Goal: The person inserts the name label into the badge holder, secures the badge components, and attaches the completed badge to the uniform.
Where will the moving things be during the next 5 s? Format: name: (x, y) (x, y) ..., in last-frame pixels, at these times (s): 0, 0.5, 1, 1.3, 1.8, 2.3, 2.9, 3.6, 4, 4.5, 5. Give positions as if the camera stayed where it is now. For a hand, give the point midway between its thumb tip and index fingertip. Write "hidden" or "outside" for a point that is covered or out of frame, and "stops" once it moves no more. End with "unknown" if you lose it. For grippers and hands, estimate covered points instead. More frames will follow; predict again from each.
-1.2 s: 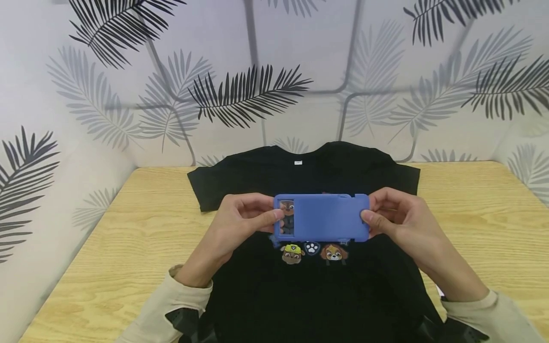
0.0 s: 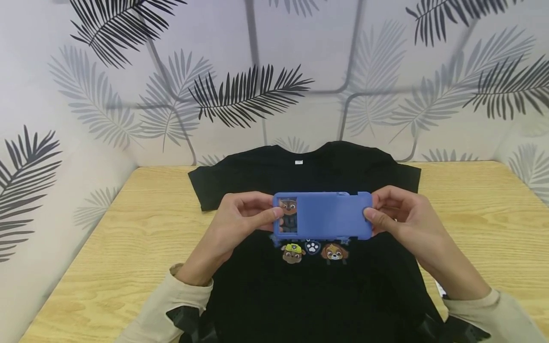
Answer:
blue badge holder frame with clear window: (311, 215) (311, 216) (311, 216) (310, 215) (309, 215) (308, 215) (308, 215) (307, 214) (304, 213) stops
solid blue badge holder back plate: (335, 216) (336, 216) (338, 217) (339, 216) (340, 215) (341, 215) (341, 216) (344, 215) (346, 213) stops
right hand: (360, 207) (360, 207) (362, 207) (363, 206) (363, 206) (364, 206) (365, 207) (368, 206) stops

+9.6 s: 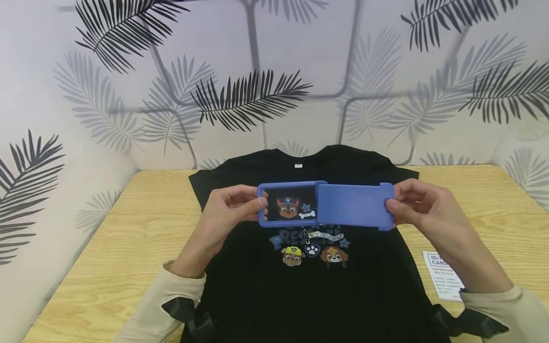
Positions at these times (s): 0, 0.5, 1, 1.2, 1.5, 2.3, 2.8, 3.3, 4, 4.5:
solid blue badge holder back plate: (356, 206) (353, 209) (351, 244) (348, 257) (342, 273) (339, 296) (337, 295) (333, 296) stops
right hand: (379, 201) (377, 203) (373, 230) (369, 243) (361, 256) (355, 278) (358, 282) stops

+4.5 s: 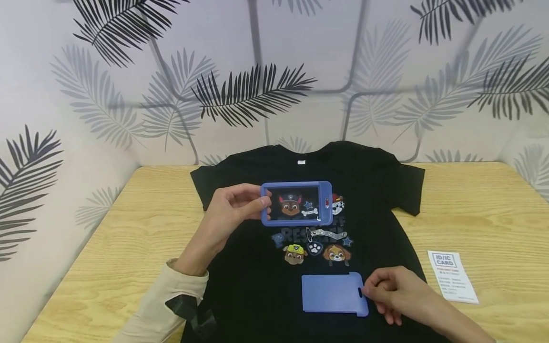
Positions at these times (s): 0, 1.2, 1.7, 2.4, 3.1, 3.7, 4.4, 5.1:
white printed ID card label: (453, 276) (453, 276) (453, 276) (453, 276) (453, 276) (446, 284) (451, 289) (451, 275)
right hand: (357, 284) (378, 269) (416, 242) (428, 246) (428, 253) (427, 255) (436, 253) (449, 243)

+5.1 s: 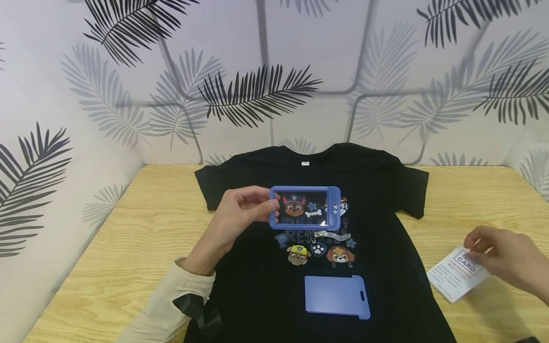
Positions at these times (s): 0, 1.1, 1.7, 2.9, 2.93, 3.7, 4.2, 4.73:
blue badge holder frame with clear window: hidden (305, 207) (305, 207) (303, 207) (302, 207) (316, 215) (317, 216) (323, 214)
white printed ID card label: (460, 272) (457, 252) (455, 252) (420, 224) (420, 224) (402, 219) (383, 220) (376, 219)
right hand: (455, 245) (458, 228) (456, 226) (435, 221) (434, 221) (417, 217) (399, 213) (394, 212)

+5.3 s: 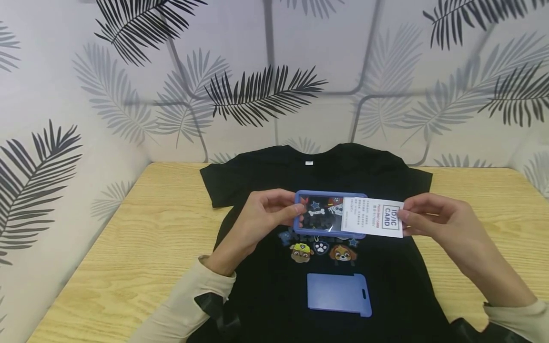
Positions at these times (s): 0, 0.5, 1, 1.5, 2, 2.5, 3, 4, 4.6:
blue badge holder frame with clear window: (330, 214) (334, 216) (335, 217) (338, 217) (340, 216) (339, 220) (336, 217) (328, 205) (327, 204)
white printed ID card label: (372, 217) (365, 217) (361, 218) (353, 218) (342, 217) (334, 221) (331, 218) (323, 206) (323, 205)
right hand: (392, 210) (385, 209) (379, 211) (373, 209) (365, 209) (356, 213) (357, 212) (352, 265) (357, 283)

